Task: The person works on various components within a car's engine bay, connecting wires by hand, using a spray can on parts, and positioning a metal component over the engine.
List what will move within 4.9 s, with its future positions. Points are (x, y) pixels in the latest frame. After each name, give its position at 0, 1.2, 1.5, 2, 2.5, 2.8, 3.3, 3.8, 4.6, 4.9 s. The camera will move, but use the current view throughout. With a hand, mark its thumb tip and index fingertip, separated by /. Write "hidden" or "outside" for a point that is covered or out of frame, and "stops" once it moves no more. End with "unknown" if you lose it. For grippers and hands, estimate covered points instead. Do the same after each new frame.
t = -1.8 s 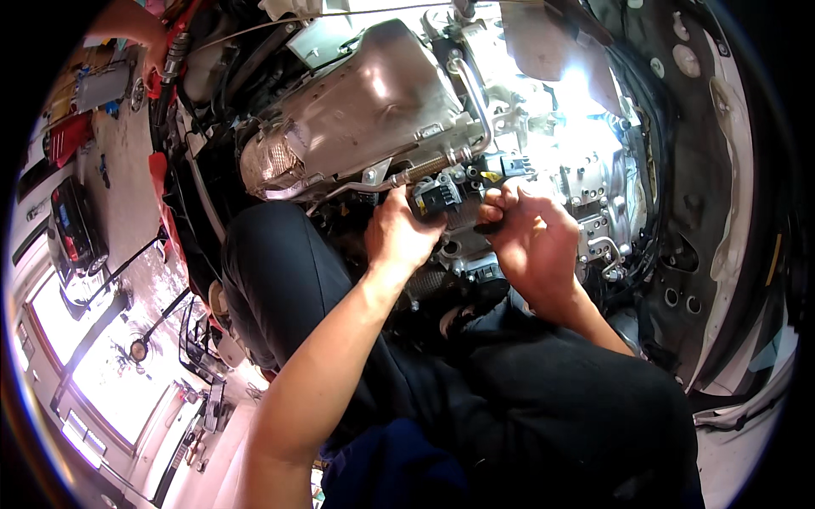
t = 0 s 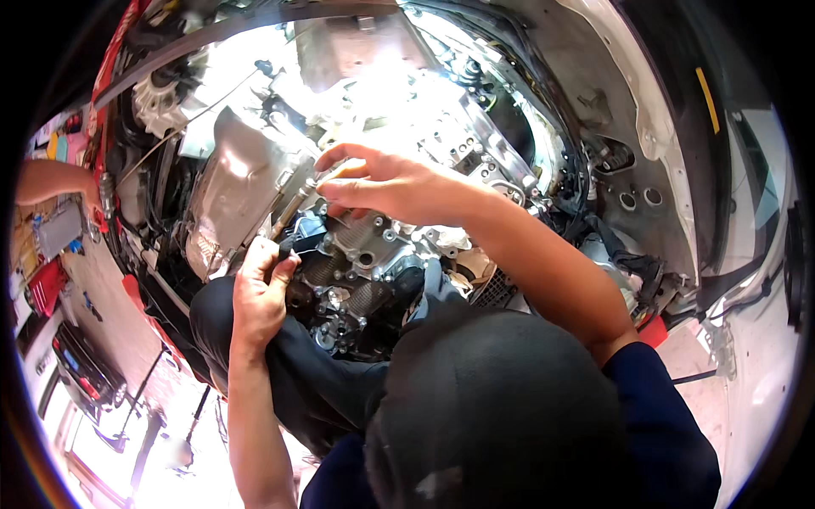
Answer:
left hand: (293, 258)/(291, 260) (291, 278)/(282, 278) (286, 266)/(280, 267) (295, 254)/(284, 254) (296, 254)/(288, 256) (292, 257)/(283, 253) (287, 254)/(275, 253) (286, 253)/(276, 251) stops
right hand: (328, 186)/(326, 177) (335, 252)/(336, 244) (331, 247)/(332, 240) (328, 238)/(330, 234) stops

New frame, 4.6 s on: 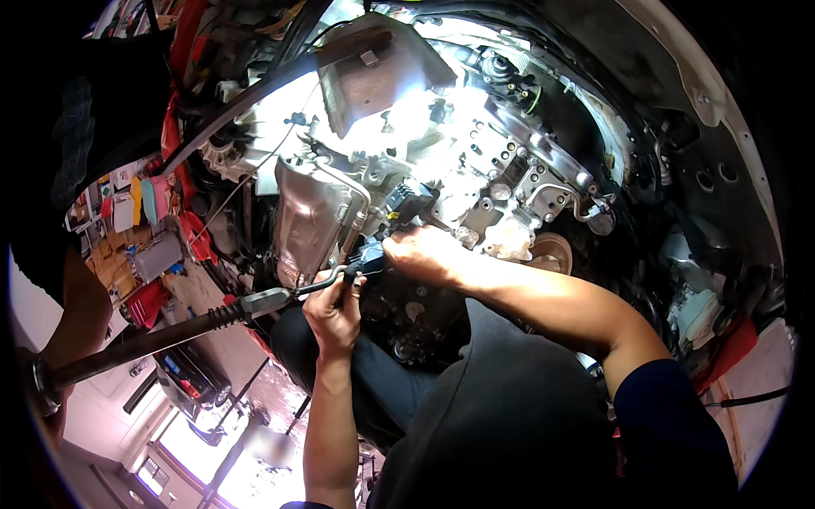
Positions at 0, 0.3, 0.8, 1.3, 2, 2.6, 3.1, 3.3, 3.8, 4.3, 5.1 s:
wire loop puller with black handle: (364, 267) (363, 269) (362, 273) (360, 272) (360, 272) (359, 270) (358, 277) (362, 271) (352, 288) (383, 308) (417, 306)
left hand: (355, 278)/(354, 275) (353, 276)/(352, 273) (364, 281)/(349, 275) (364, 276)/(353, 276) (363, 275)/(353, 276) (364, 275)/(354, 274) (368, 278)/(357, 269) (375, 274)/(370, 269) (335, 311)/(339, 307) (382, 338)/(378, 335) (375, 281)/(363, 258)
right hand: (399, 254)/(402, 250) (399, 256)/(400, 249) (399, 258)/(398, 249) (398, 257)/(398, 249) (396, 257)/(397, 251) (396, 257)/(396, 250) (395, 265)/(394, 257) (403, 269)/(405, 261) (414, 307)/(431, 299) (405, 310)/(422, 300) (433, 323)/(434, 308)

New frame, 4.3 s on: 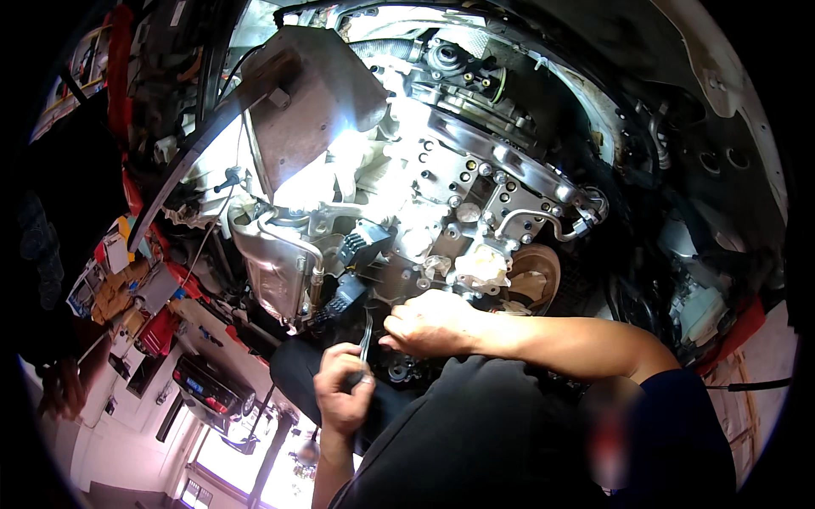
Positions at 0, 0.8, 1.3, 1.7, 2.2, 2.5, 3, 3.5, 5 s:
wire loop puller with black handle: (364, 346) (401, 333) (431, 336) (443, 328) (440, 334) (443, 321) (417, 289) (426, 281) (424, 293)
left hand: (368, 376)/(363, 374) (354, 317)/(336, 299) (398, 319)/(373, 296) (415, 315)/(385, 288) (417, 312)/(429, 309) (414, 298)/(425, 297) (413, 279)/(416, 259) (432, 253)/(446, 242) (417, 277)/(424, 278)
right hand: (387, 344)/(403, 330) (419, 348)/(418, 333) (437, 337)/(439, 331) (446, 332)/(437, 326) (440, 328)/(423, 321) (452, 338)/(447, 319) (434, 287)/(398, 290) (437, 275)/(403, 275) (402, 273)/(409, 267)

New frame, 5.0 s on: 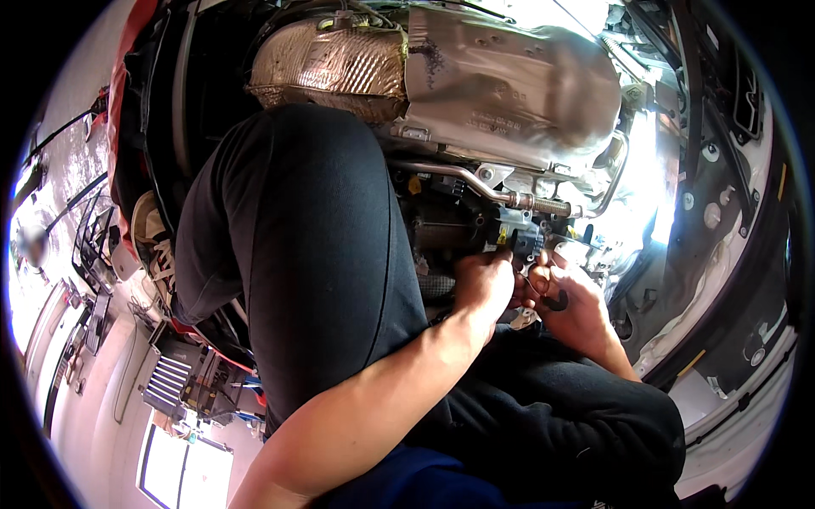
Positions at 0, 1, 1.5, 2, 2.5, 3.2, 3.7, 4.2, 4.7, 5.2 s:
wire loop puller with black handle: (544, 291) (496, 302) (492, 290) (490, 261) (510, 278) (489, 261) (484, 233) (509, 252) (508, 253) (496, 248)
left hand: (505, 254)/(519, 267) (495, 211)/(477, 218) (514, 241)/(488, 195) (509, 223)/(479, 178) (508, 197)/(450, 174) (464, 153)/(412, 147) (415, 131)/(400, 117) (448, 153)/(420, 148) (455, 171)/(429, 160) (471, 185)/(441, 172)
right hand: (555, 268)/(534, 255) (501, 308)/(476, 264) (502, 284)/(467, 254) (496, 239)/(491, 247) (529, 280)/(491, 242) (477, 299)/(477, 286) (465, 275)/(456, 267) (516, 256)/(494, 260) (510, 277)/(499, 258) (501, 263)/(475, 266)

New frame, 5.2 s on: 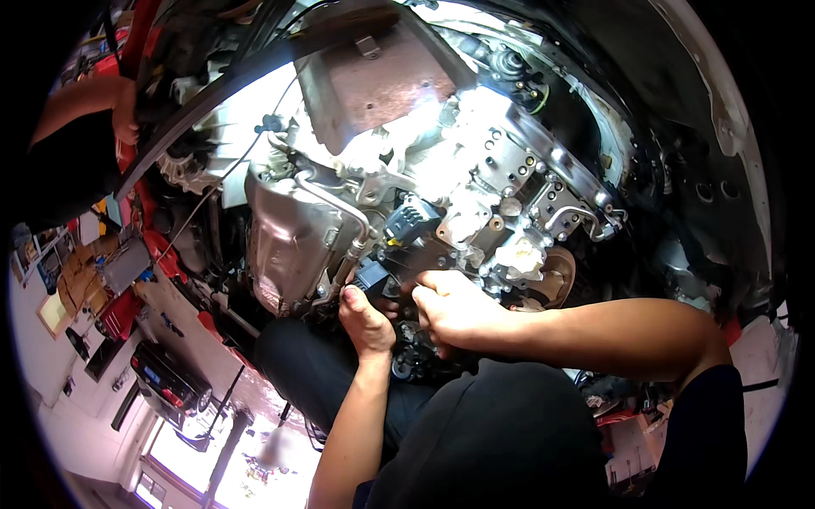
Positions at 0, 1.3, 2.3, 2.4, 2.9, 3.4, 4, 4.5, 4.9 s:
wire loop puller with black handle: (407, 289) (404, 291) (448, 310) (454, 307) (461, 310) (455, 314) (427, 307) (402, 303) (415, 311)
left hand: (340, 289)/(365, 268) (325, 282)/(354, 261) (424, 288)/(400, 267) (423, 281)/(397, 262) (389, 326)/(369, 295) (265, 219)/(252, 192) (270, 222)/(255, 193) (289, 205)/(258, 178) (297, 200)/(270, 177)
right hand: (413, 298)/(411, 311) (437, 335)/(437, 323) (459, 333)/(459, 320) (460, 330)/(471, 317) (458, 331)/(479, 321) (456, 332)/(479, 325) (434, 328)/(463, 329) (398, 329)/(429, 335) (416, 335)/(439, 345)

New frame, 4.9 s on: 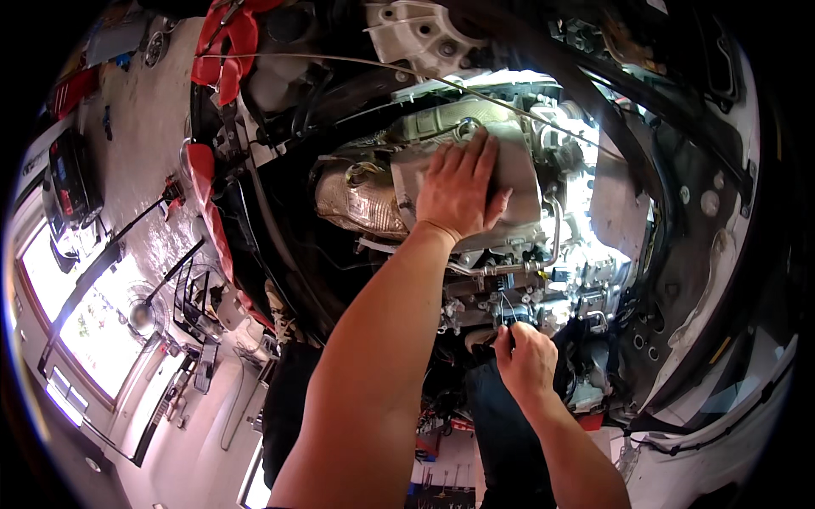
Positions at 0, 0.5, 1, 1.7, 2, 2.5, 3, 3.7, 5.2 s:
wire loop puller with black handle: (507, 313) (503, 305) (500, 301) (487, 287) (486, 306) (495, 289) (478, 277) (502, 306) (327, 262)
left hand: (506, 186)/(488, 135) (507, 180)/(493, 133) (504, 231)/(505, 209) (495, 297)/(497, 304) (491, 294)/(491, 298) (492, 290)/(489, 291) (469, 265)/(478, 279) (482, 270)/(486, 272) (323, 261)/(318, 259)
right hand: (501, 329)/(512, 343) (499, 317)/(507, 325) (516, 300)/(523, 322) (494, 298)/(480, 300) (480, 308)/(472, 320) (501, 284)/(512, 284) (528, 266)/(527, 267) (536, 262)/(533, 270) (452, 273)/(466, 252)

